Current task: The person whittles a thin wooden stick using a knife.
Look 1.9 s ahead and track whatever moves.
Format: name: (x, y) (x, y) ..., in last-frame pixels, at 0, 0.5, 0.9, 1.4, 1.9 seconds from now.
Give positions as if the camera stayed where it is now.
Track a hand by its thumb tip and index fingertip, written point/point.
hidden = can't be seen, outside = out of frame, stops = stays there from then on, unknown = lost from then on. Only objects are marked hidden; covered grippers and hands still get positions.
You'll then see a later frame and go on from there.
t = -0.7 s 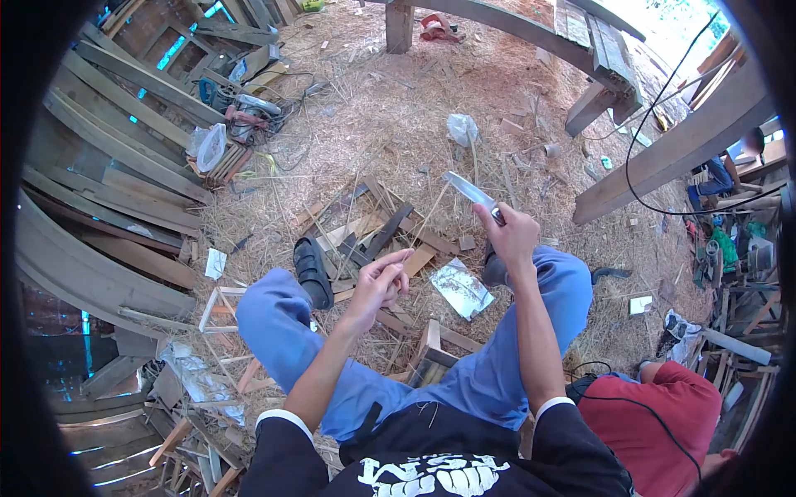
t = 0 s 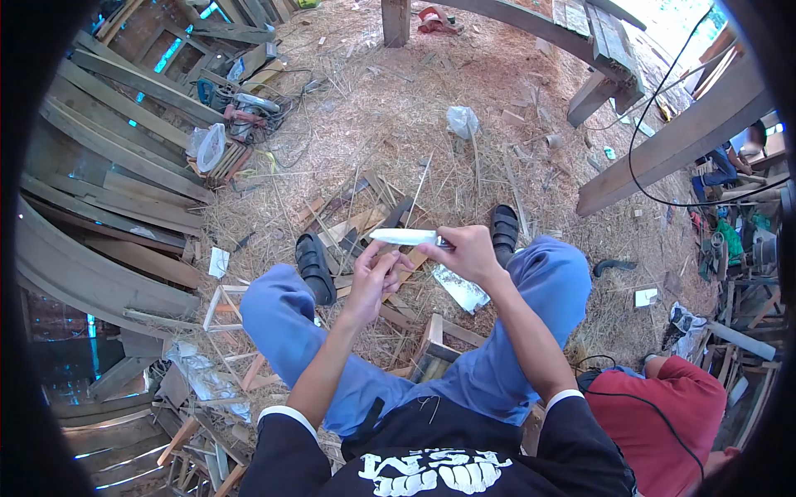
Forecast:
knife with steel blade: (419, 237) (405, 256) (412, 257) (419, 250) (459, 205)
thin wooden stick: (413, 207) (432, 206) (439, 211) (431, 206) (433, 224)
left hand: (395, 254)/(401, 235) (401, 252)/(410, 235) (403, 255)/(416, 239) (401, 259)/(411, 236) (405, 269)/(417, 251)
right hand: (418, 251)/(445, 247) (409, 268)/(436, 259) (414, 269)/(447, 258) (419, 262)/(454, 250) (455, 217)/(485, 221)

